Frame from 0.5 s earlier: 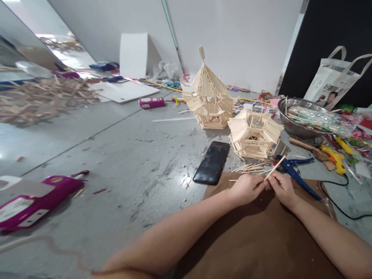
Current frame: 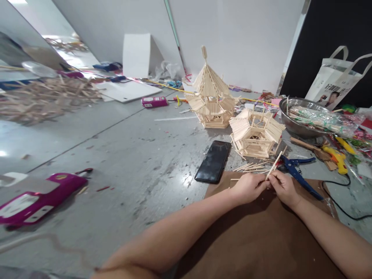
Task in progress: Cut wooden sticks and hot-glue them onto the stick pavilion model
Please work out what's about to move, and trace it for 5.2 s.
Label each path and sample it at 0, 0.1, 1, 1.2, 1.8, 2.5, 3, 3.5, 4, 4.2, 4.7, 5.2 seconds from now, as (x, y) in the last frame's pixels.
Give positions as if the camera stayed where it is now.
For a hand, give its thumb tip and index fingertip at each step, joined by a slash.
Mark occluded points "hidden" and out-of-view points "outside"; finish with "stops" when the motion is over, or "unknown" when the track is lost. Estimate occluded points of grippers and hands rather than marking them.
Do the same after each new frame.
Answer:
long wooden stick: (273, 167) (270, 168) (256, 161) (255, 158) (255, 154) (256, 154) (257, 157) (260, 200) stops
short wooden stick: hidden hidden hidden hidden hidden hidden hidden hidden (258, 147) (258, 140) (258, 137) (258, 137)
left hand: (268, 183)/(263, 190) (269, 183)/(265, 187) (262, 165)/(260, 156) (260, 162)/(259, 153) (260, 157)/(260, 149) (260, 157)/(260, 148) (254, 168)/(254, 170) (250, 167)/(249, 168) (256, 156)/(255, 161) (261, 147)/(257, 152) (260, 143)/(257, 147) (260, 142)/(257, 147)
right hand: (270, 178)/(268, 183) (270, 177)/(267, 180) (267, 181)/(262, 177) (266, 181)/(262, 177) (265, 181)/(261, 178) (266, 181)/(261, 179) (276, 173)/(273, 169) (277, 170)/(275, 165) (275, 171)/(272, 170) (274, 172)/(271, 170) stops

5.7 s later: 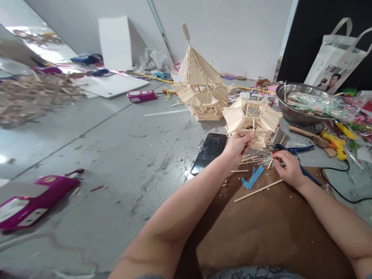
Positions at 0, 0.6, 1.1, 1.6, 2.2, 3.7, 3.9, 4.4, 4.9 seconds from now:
short wooden stick: (253, 128) (259, 134) (258, 136) (256, 132) (253, 129) (253, 130) (255, 131) stops
yellow hot glue gun: (336, 142) (337, 142) (339, 139) (345, 116) (280, 120) (274, 124) (280, 123) stops
left hand: (255, 134)/(251, 139) (261, 142)/(257, 144) (260, 145)/(257, 147) (258, 142)/(255, 146) (254, 139)/(253, 143) (252, 140)/(253, 143) stops
right hand: (276, 159)/(272, 158) (334, 142)/(340, 146) (337, 147)/(342, 147) (330, 129)/(329, 127) (279, 131)/(279, 138) (275, 131)/(278, 139) (284, 130)/(285, 134) (285, 130)/(286, 136) (285, 131)/(287, 138)

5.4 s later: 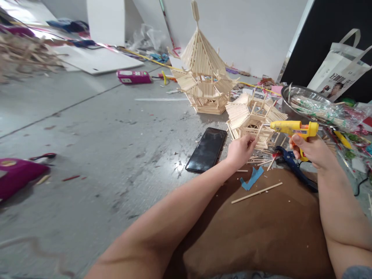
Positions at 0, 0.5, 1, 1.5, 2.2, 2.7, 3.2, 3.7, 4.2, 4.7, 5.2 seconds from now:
short wooden stick: (258, 133) (258, 132) (254, 127) (255, 127) (255, 128) (256, 127) stops
yellow hot glue gun: (294, 129) (293, 129) (287, 132) (284, 133) (284, 133) (290, 132) (289, 130) (289, 129) (288, 128) (282, 127) (281, 127)
left hand: (254, 142)/(254, 144) (255, 142)/(255, 145) (253, 139)/(252, 142) (253, 139)/(252, 141) (253, 139)/(252, 142) (258, 138)/(255, 143) (260, 137)/(255, 142) stops
right hand: (292, 136)/(293, 143) (290, 137)/(291, 144) (283, 141)/(286, 150) (279, 142)/(286, 151) (278, 142)/(287, 152) (285, 142)/(290, 150) (284, 139)/(288, 147) (284, 137)/(286, 146) (282, 136)/(283, 145) (276, 133)/(279, 145) (274, 133)/(277, 144)

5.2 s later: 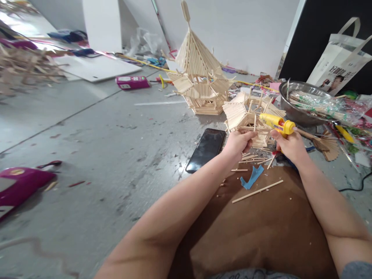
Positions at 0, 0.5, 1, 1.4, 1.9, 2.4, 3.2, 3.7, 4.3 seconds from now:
yellow hot glue gun: (278, 124) (281, 123) (288, 121) (288, 121) (286, 122) (289, 122) (292, 120) (279, 124) (278, 124)
right hand: (272, 131)/(275, 141) (274, 129)/(278, 141) (280, 128)/(281, 138) (281, 130)/(282, 138) (279, 129)/(280, 140) (281, 129)/(281, 138) (284, 130)/(284, 138) (273, 132)/(280, 144) (271, 131)/(276, 143)

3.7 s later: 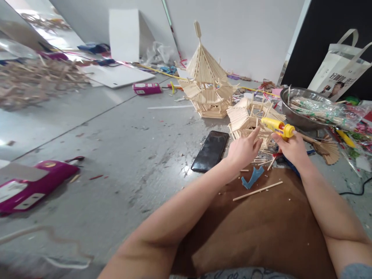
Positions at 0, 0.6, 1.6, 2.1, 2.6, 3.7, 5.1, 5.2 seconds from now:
short wooden stick: (243, 170) (243, 170) (243, 170) (244, 172) (253, 138) (252, 133) (256, 128) (255, 128)
yellow hot glue gun: (278, 127) (277, 127) (296, 124) (299, 123) (301, 122) (297, 124) (293, 126) (293, 126)
left hand: (261, 141)/(258, 126) (255, 139)/(256, 127) (239, 163)/(242, 162) (238, 174)/(240, 176) (255, 142)/(255, 140) (254, 136)/(250, 142) (256, 133)/(256, 136) (255, 133)/(256, 136)
right hand: (272, 134)/(280, 146) (271, 133)/(276, 145) (291, 130)/(285, 135) (296, 129)/(290, 135) (300, 127)/(293, 134) (297, 129)/(292, 135) (291, 132)/(287, 137) (291, 132)/(287, 137)

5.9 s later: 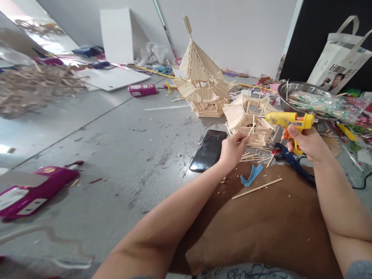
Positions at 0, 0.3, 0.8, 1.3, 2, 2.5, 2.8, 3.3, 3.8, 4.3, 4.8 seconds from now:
yellow hot glue gun: (291, 121) (289, 124) (290, 123) (290, 123) (289, 124) (289, 124) (287, 124) (290, 123) (281, 127) (275, 126) (273, 126)
right hand: (289, 127)/(286, 134) (287, 129)/(287, 138) (288, 128)/(288, 137) (286, 129)/(289, 139) (286, 130)/(288, 139) (284, 130)/(287, 139) (284, 132)/(287, 141) (285, 131)/(287, 141) (276, 138)/(282, 147) (269, 137)/(281, 146) (267, 136)/(276, 143)

